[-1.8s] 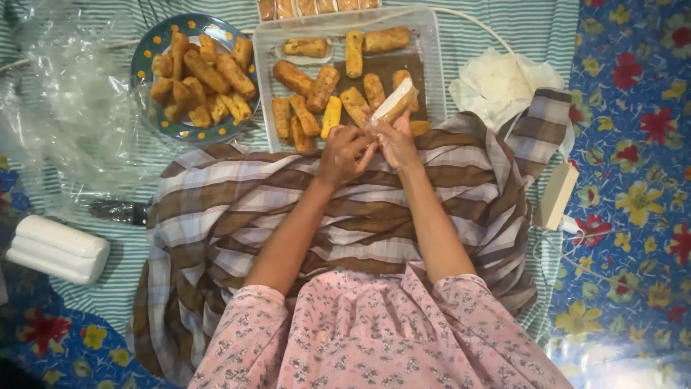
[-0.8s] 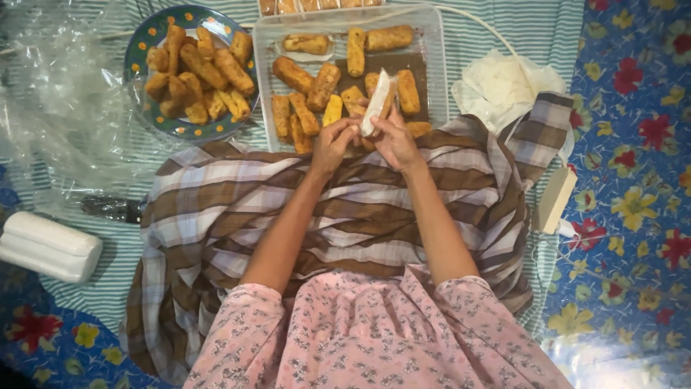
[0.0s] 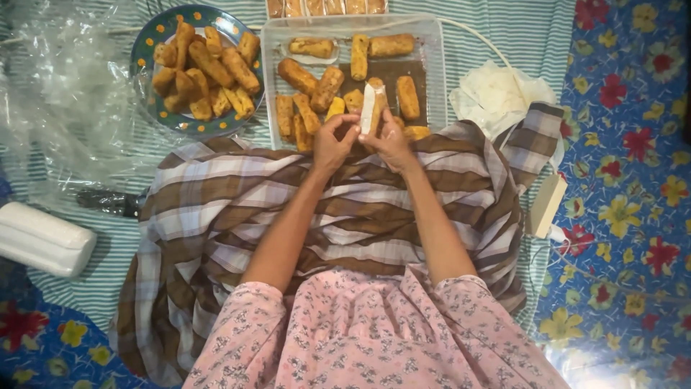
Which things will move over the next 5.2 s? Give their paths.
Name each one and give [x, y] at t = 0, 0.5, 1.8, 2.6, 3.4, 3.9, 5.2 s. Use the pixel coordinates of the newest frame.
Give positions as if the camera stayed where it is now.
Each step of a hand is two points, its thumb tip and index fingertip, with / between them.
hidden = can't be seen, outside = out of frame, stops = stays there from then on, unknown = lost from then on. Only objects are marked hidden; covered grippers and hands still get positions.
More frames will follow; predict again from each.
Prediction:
fried snack roll in clear wrapper with white liner: [373, 108] [358, 121] [354, 126] stops
left hand: [359, 129]/[360, 117] [343, 113]/[338, 94] [345, 116]/[339, 107] [345, 111]/[338, 110] [333, 108]/[336, 109] [337, 115]/[342, 107] [334, 121]/[339, 112]
right hand: [356, 140]/[373, 100] [348, 153]/[365, 110] [352, 157]/[352, 113] [356, 154]/[347, 114] [354, 156]/[350, 114] [348, 155]/[352, 114] [348, 156]/[351, 116]

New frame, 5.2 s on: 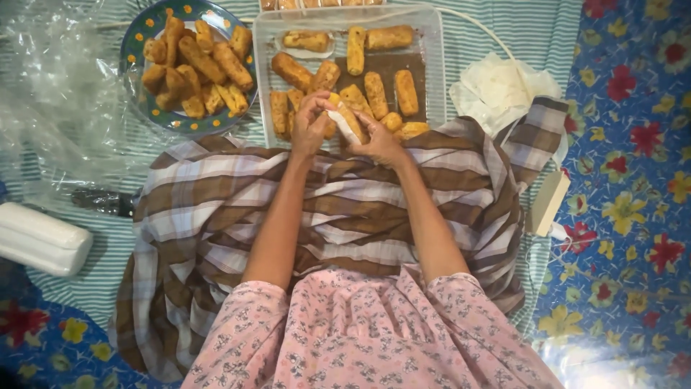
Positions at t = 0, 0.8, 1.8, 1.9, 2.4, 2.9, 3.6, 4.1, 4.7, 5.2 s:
left hand: [330, 117]/[335, 108] [330, 106]/[326, 94] [341, 107]/[333, 105] [339, 107]/[331, 107] [322, 103]/[322, 96] [327, 103]/[330, 97] [328, 108]/[332, 101] [321, 104]/[326, 98] [325, 105]/[331, 100] [327, 105]/[331, 99]
right hand: [344, 152]/[348, 111] [350, 146]/[360, 102] [349, 153]/[347, 111] [350, 153]/[345, 110] [350, 151]/[346, 105] [350, 150]/[352, 105] stops

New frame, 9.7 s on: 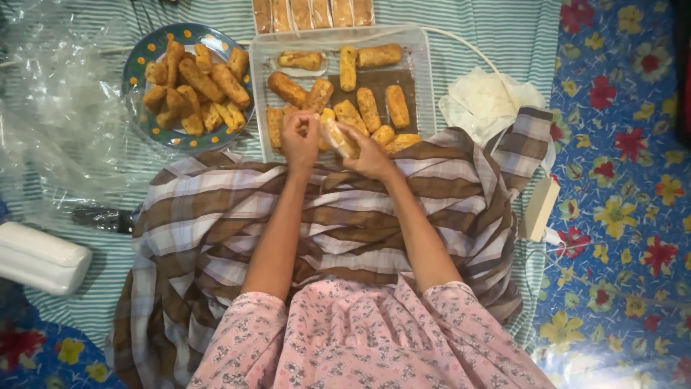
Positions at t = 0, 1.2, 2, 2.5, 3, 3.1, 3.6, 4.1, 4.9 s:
left hand: [315, 118]/[314, 122] [321, 120]/[324, 111] [318, 119]/[322, 114] [324, 122]/[327, 118] [322, 128]/[327, 116] [324, 132]/[331, 119] [326, 125]/[330, 117] [317, 119]/[322, 116] [323, 122]/[328, 116]

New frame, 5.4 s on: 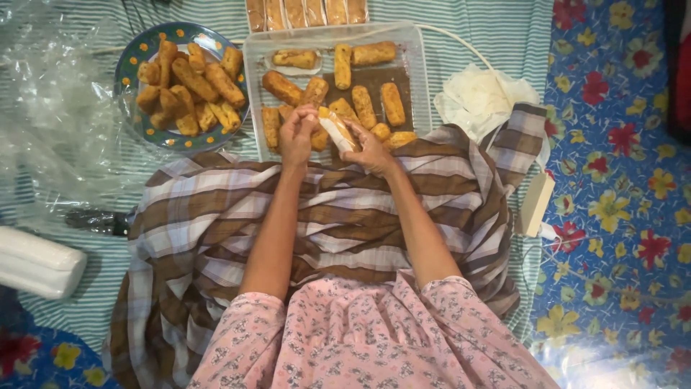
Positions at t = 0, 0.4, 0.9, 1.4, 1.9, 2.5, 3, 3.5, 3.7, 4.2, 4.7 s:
right hand: [340, 160]/[341, 120] [340, 159]/[341, 118] [342, 160]/[342, 120] [341, 160]/[342, 120] [340, 161]/[340, 122] [342, 162]/[340, 122] [343, 163]/[343, 122] [342, 164]/[341, 124] [341, 164]/[341, 123] [341, 163]/[342, 124] [344, 145]/[349, 114]

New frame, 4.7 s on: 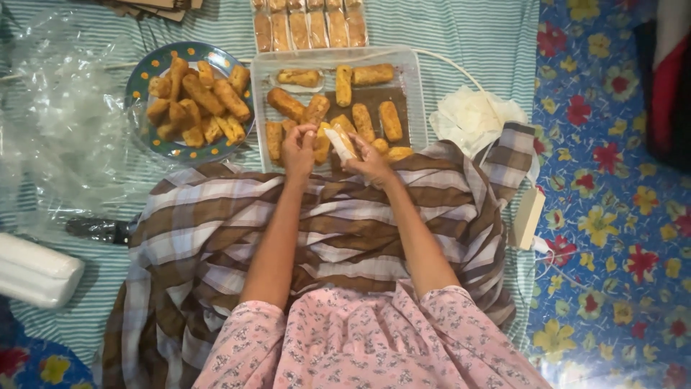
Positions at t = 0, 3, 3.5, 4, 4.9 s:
left hand: [318, 139]/[322, 134] [352, 150]/[351, 143] [348, 144]/[347, 137] [350, 138]/[338, 132] [343, 144]/[340, 141]

